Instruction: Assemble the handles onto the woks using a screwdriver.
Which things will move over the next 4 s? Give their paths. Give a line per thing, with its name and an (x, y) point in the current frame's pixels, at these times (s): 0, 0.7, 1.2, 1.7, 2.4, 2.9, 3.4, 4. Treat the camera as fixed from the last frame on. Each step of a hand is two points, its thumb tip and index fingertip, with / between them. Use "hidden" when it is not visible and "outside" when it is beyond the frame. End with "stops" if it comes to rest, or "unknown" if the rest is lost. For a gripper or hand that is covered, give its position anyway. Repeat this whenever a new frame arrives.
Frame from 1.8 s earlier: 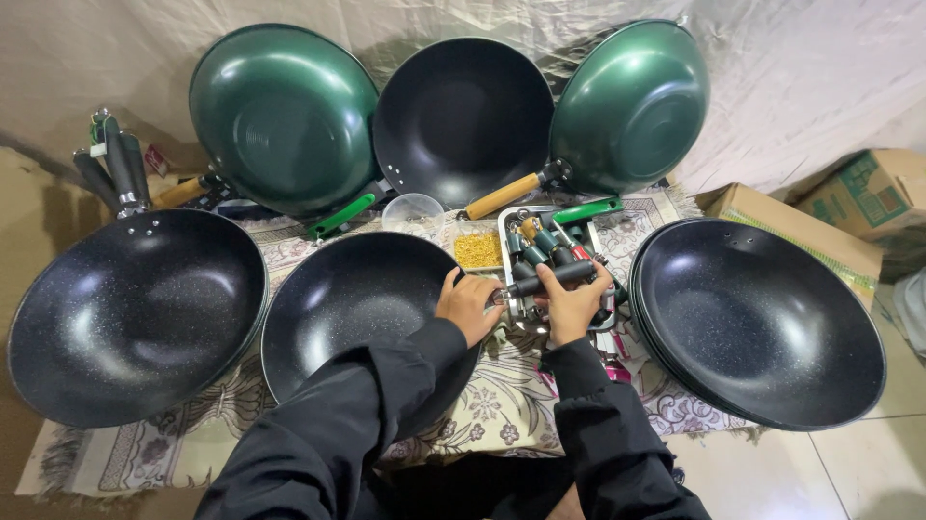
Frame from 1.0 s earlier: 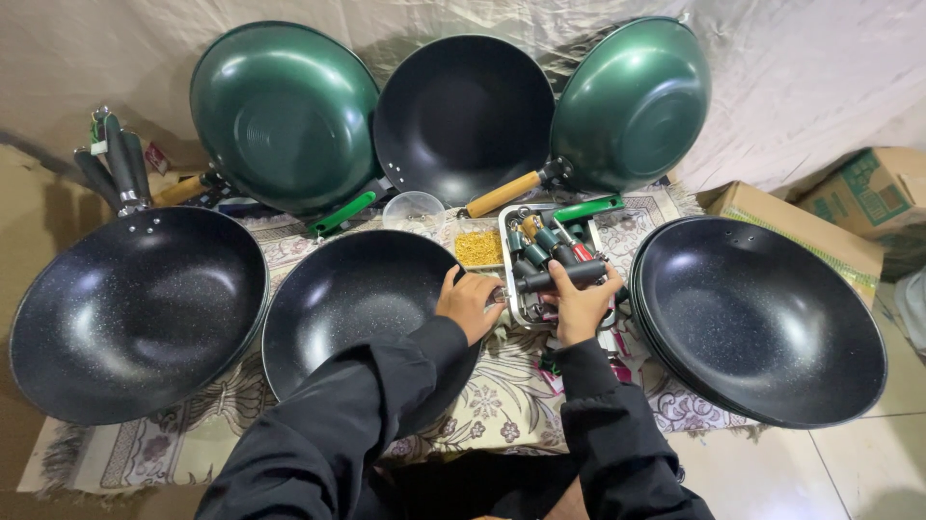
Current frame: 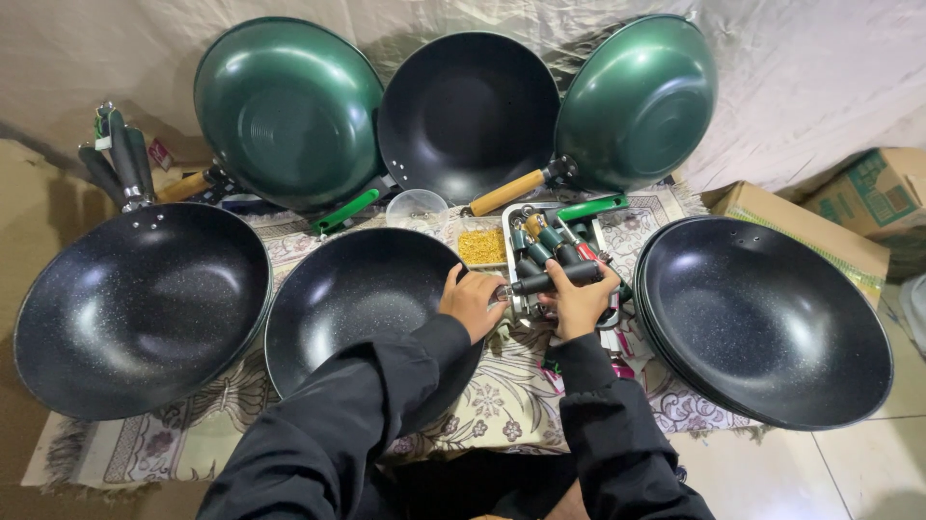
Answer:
black handle grip: (560, 277) (548, 281) (544, 281) (531, 268) (520, 258) (532, 252) (532, 252) hidden
green end cap with ring bolt: hidden hidden hidden hidden (566, 230) (548, 222) (541, 205) (617, 158)
left hand: (507, 304)/(503, 284) (506, 303)/(504, 279) (491, 288)/(481, 274) (466, 288)/(455, 258) (485, 241)/(472, 234) (544, 202)/(534, 207) (540, 204)/(536, 194) (568, 220)/(564, 188)
right hand: (552, 261)/(601, 262) (539, 264)/(584, 266) (550, 265)/(578, 269) (541, 265)/(562, 256) (576, 235)/(570, 223) (546, 229)/(551, 217) (538, 215)/(547, 204) (608, 160)/(620, 142)

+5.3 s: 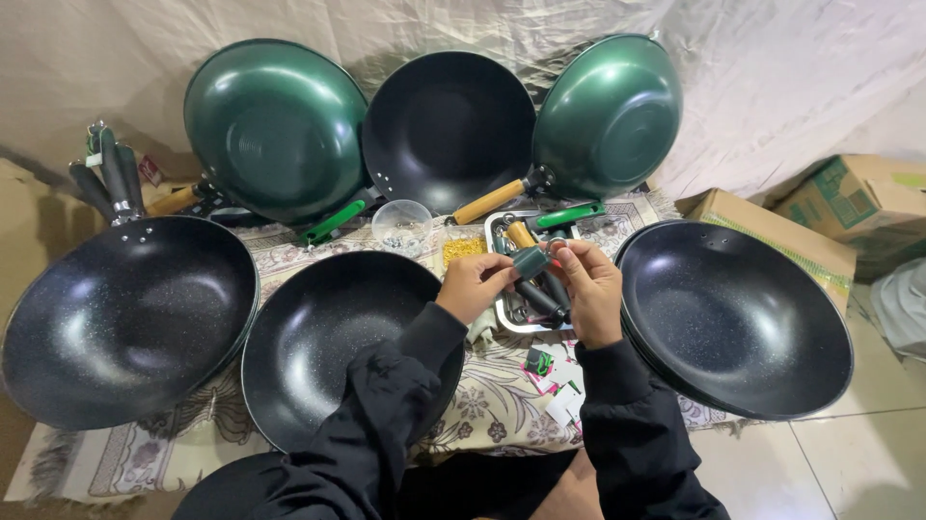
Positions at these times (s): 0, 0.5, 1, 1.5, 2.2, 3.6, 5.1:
black speckled wok: (353, 357) (353, 357) (353, 357) (353, 357) (358, 363) (357, 364) (362, 388)
green end cap with ring bolt: (531, 261) (535, 253) (536, 252) (542, 249) (637, 223) (554, 246) (538, 245)
left hand: (518, 270)/(520, 271) (517, 269)/(523, 272) (521, 274)/(526, 269) (523, 274)/(522, 266) (480, 298)/(469, 277) (489, 289)/(471, 281) (489, 298)/(471, 289)
right hand: (561, 247)/(555, 243) (548, 257)/(560, 220) (534, 258)/(559, 217) (537, 251)/(562, 220) (627, 215)/(679, 201) (550, 239)/(572, 222) (548, 237)/(558, 215)

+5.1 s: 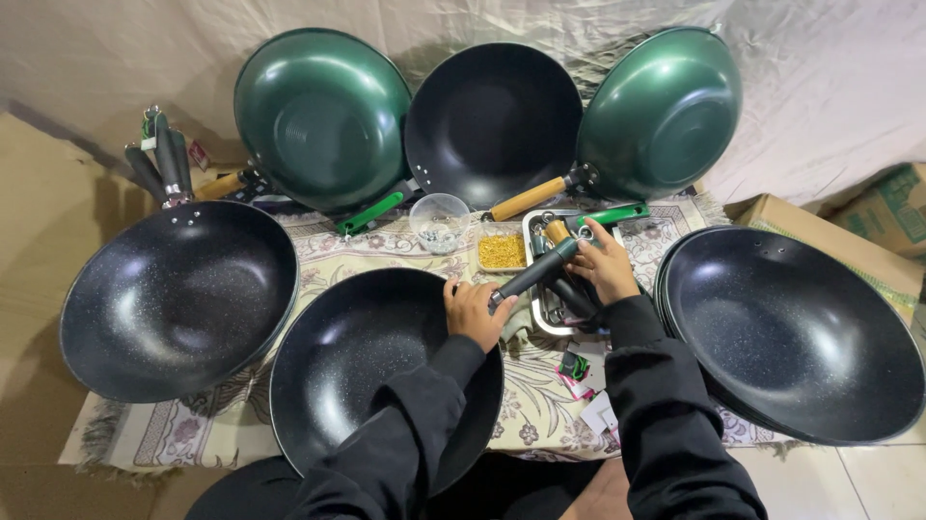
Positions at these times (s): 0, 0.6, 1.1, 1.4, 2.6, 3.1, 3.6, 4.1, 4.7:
right hand: (580, 240)/(591, 217) (587, 245)/(590, 218) (584, 240)/(594, 218) (593, 245)/(593, 225) (587, 235)/(582, 234) (585, 233)/(583, 237) (582, 232)/(584, 237) (590, 231)/(594, 232) (592, 234)/(597, 232)

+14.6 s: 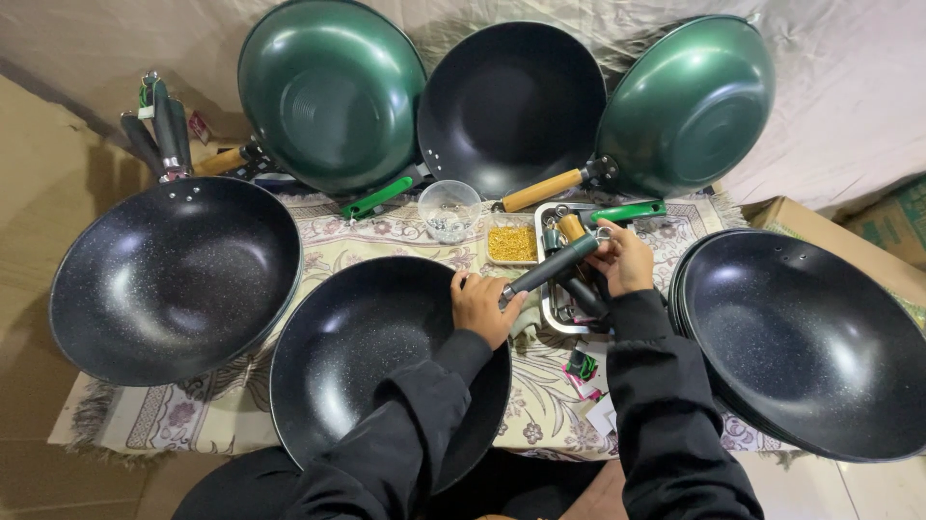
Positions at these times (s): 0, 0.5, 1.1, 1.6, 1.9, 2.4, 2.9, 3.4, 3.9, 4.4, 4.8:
right hand: (611, 229)/(604, 219) (608, 243)/(605, 232) (597, 232)/(604, 240) (595, 231)/(607, 242) (617, 225)/(605, 246) (617, 228)/(614, 238) (613, 226)/(602, 225) (608, 243)/(601, 233) (605, 242)/(608, 221) (611, 232)/(605, 224) (605, 224)/(609, 231)

